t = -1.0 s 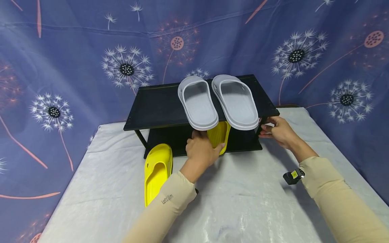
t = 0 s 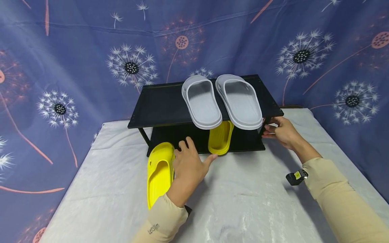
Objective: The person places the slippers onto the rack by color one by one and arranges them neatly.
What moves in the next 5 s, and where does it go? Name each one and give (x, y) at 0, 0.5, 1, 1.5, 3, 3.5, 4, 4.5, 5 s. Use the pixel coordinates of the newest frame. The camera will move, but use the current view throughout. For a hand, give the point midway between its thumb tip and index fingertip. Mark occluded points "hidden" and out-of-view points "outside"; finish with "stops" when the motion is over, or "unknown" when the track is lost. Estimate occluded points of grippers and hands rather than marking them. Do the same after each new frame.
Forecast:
left hand: (205, 146) (191, 153) (181, 156) (170, 161) (161, 188) (162, 192) (160, 192) (162, 191) (165, 185)

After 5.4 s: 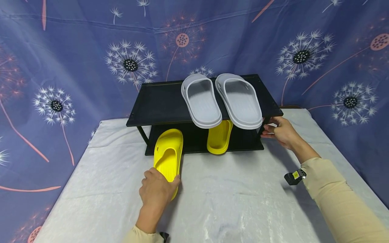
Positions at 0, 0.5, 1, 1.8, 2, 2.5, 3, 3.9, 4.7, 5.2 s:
yellow slipper: (168, 162) (170, 160) (172, 155) (175, 149) (176, 147) (177, 144) (178, 141) (179, 136) (181, 133) (182, 132)
left hand: (168, 179) (170, 175) (172, 170) (176, 161) (177, 159) (177, 156) (179, 151) (180, 141) (182, 138) (183, 136)

